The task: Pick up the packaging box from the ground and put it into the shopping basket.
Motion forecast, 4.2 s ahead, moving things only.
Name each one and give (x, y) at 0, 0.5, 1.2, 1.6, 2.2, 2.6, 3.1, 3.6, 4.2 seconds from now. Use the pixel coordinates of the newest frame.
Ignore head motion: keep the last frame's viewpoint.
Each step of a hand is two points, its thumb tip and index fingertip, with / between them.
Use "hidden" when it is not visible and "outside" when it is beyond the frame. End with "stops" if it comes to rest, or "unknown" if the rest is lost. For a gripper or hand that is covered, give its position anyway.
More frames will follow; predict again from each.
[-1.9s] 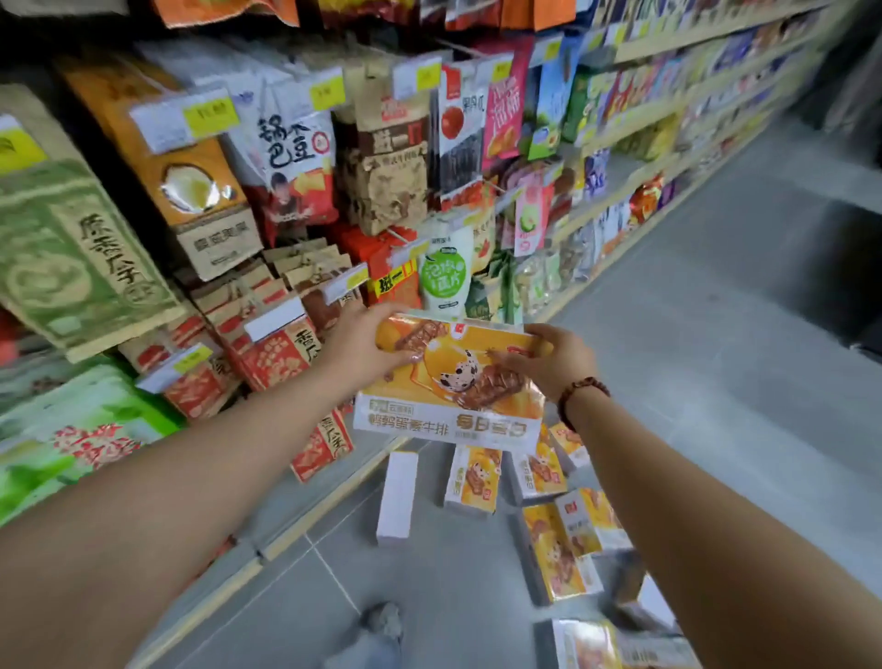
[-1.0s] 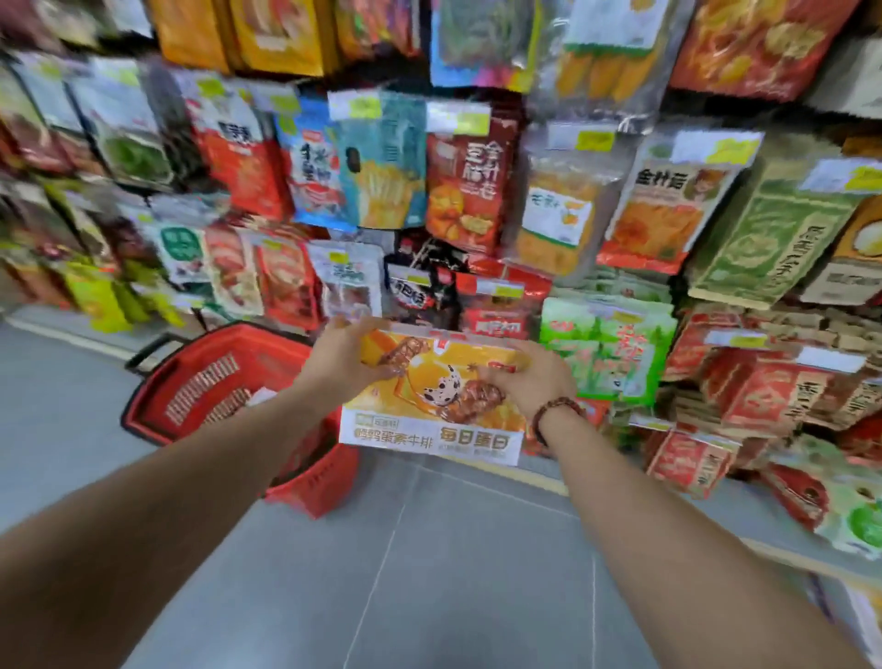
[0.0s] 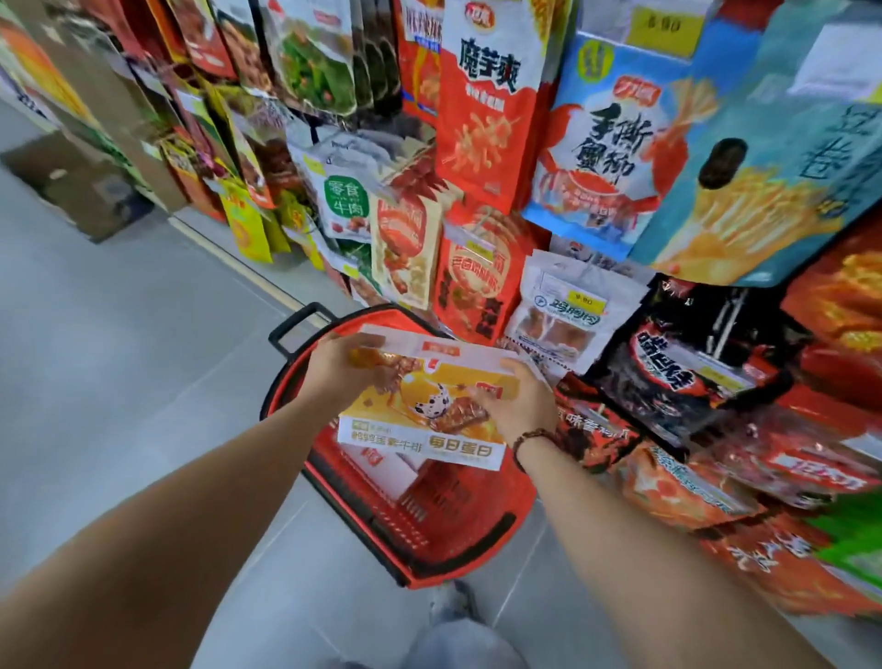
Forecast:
yellow and white snack box: (429, 400) (412, 363) (413, 374) (413, 383) (422, 408) stops
left hand: (395, 370)/(386, 343) (382, 336)/(383, 324) (380, 364)/(383, 352) (384, 373)/(389, 359) (399, 352)/(409, 331) (525, 496)/(558, 459) outside unknown
right hand: (467, 381)/(497, 361) (436, 365)/(472, 350) (408, 392)/(441, 385) (410, 398)/(434, 394) (461, 409)/(487, 410) (600, 608)/(660, 617) unknown

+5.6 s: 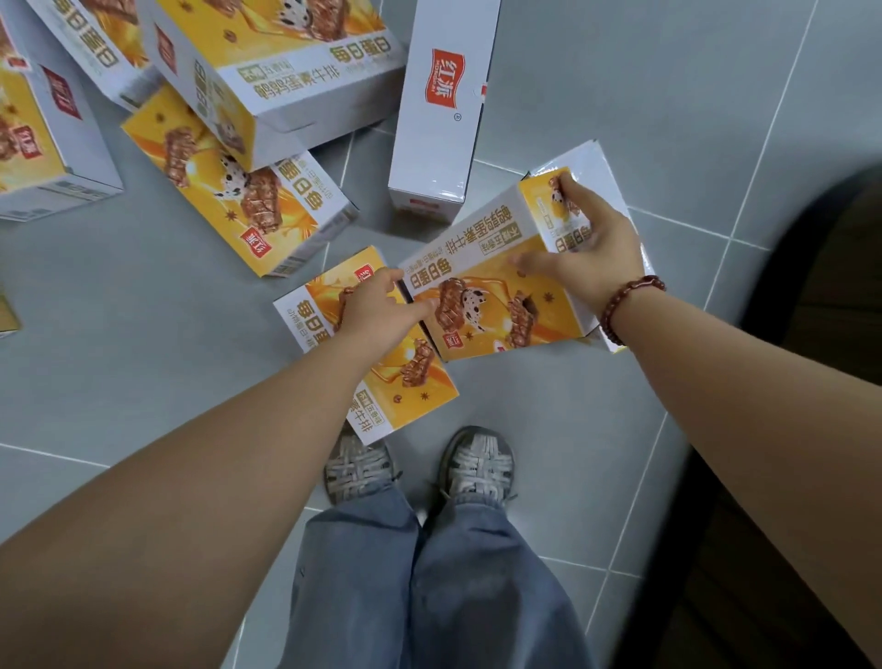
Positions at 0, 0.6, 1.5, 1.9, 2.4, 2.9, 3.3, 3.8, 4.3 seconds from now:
yellow and white snack box: (499, 276) (470, 197) hidden hidden hidden hidden hidden hidden outside
left hand: (440, 297)/(408, 269) (319, 185)/(236, 110) unknown
right hand: (513, 257)/(558, 177) (621, 159)/(661, 27) unknown

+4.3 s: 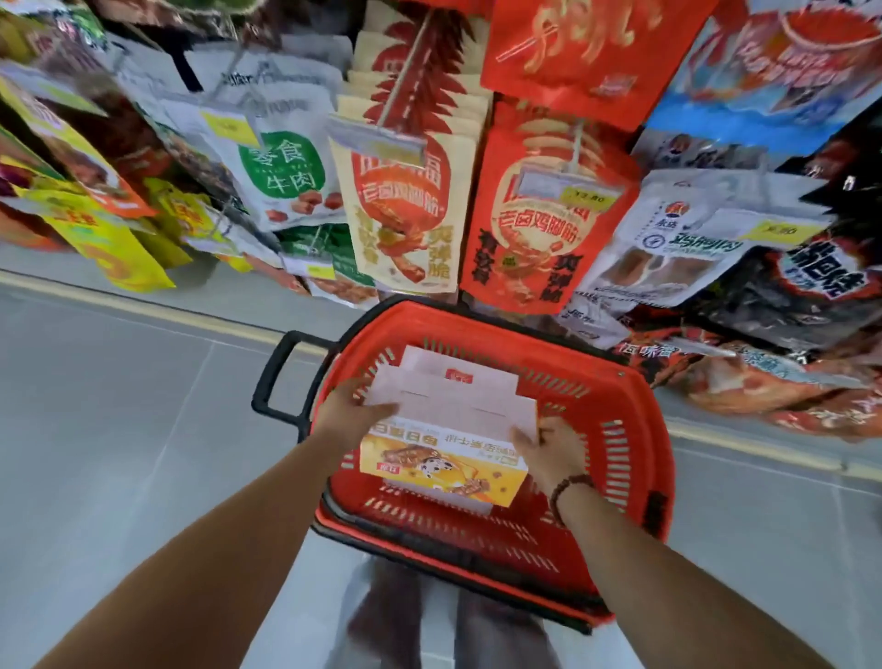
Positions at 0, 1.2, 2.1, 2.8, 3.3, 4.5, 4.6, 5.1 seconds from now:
yellow and white snack box: (448, 436) (455, 419) (472, 448) stops
left hand: (405, 405)/(374, 383) (422, 419)/(402, 388) (658, 499)/(678, 440) outside outside outside outside outside
right hand: (509, 426)/(521, 444) (482, 439)/(518, 409) (728, 553)/(778, 522) unknown

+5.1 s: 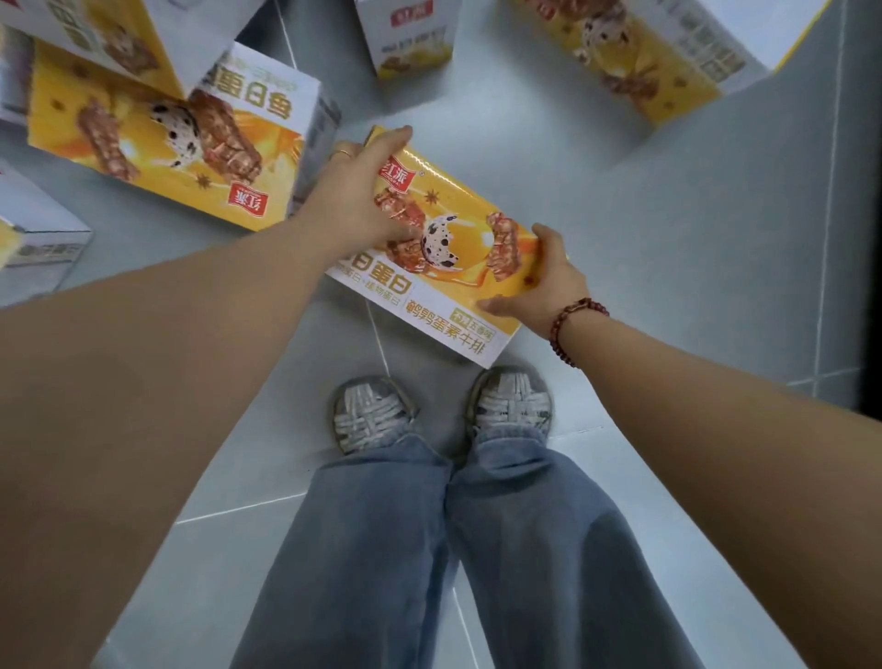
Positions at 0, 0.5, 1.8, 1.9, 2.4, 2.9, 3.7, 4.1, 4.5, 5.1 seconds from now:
yellow and white snack box: (431, 248) (417, 202) hidden hidden hidden outside outside outside outside outside
left hand: (419, 227)/(402, 124) (329, 163)/outside unknown
right hand: (478, 303)/(532, 227) (499, 218)/(558, 51) unknown

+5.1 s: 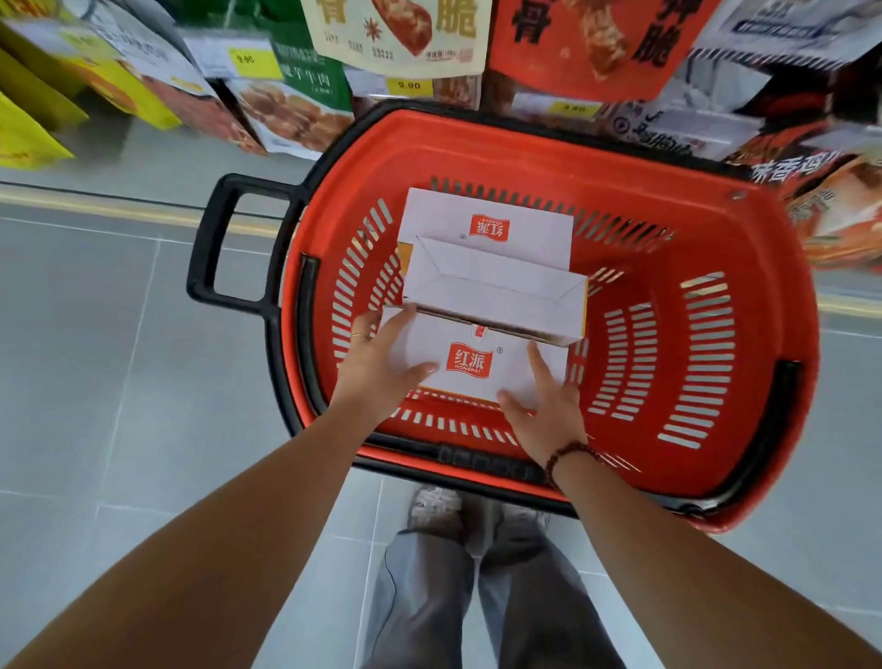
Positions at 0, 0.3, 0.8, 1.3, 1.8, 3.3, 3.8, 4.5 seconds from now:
left hand: (433, 355)/(409, 299) (421, 361)/(408, 305) (698, 356)/(711, 273) unknown
right hand: (502, 384)/(533, 337) (520, 392)/(539, 352) outside unknown

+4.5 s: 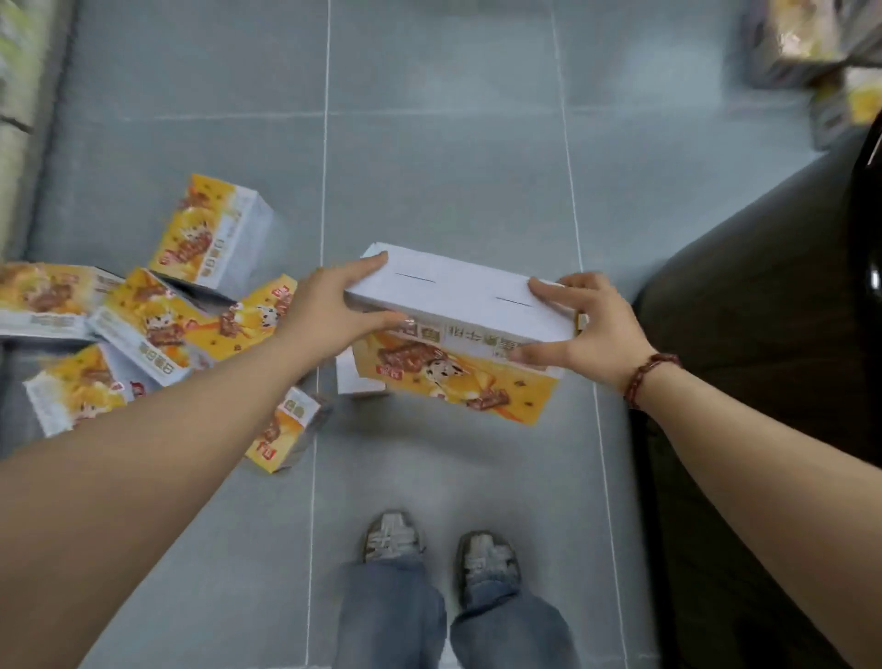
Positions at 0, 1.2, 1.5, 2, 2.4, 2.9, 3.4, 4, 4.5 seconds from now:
yellow and white snack box: (460, 331) hidden hidden hidden hidden hidden outside outside outside

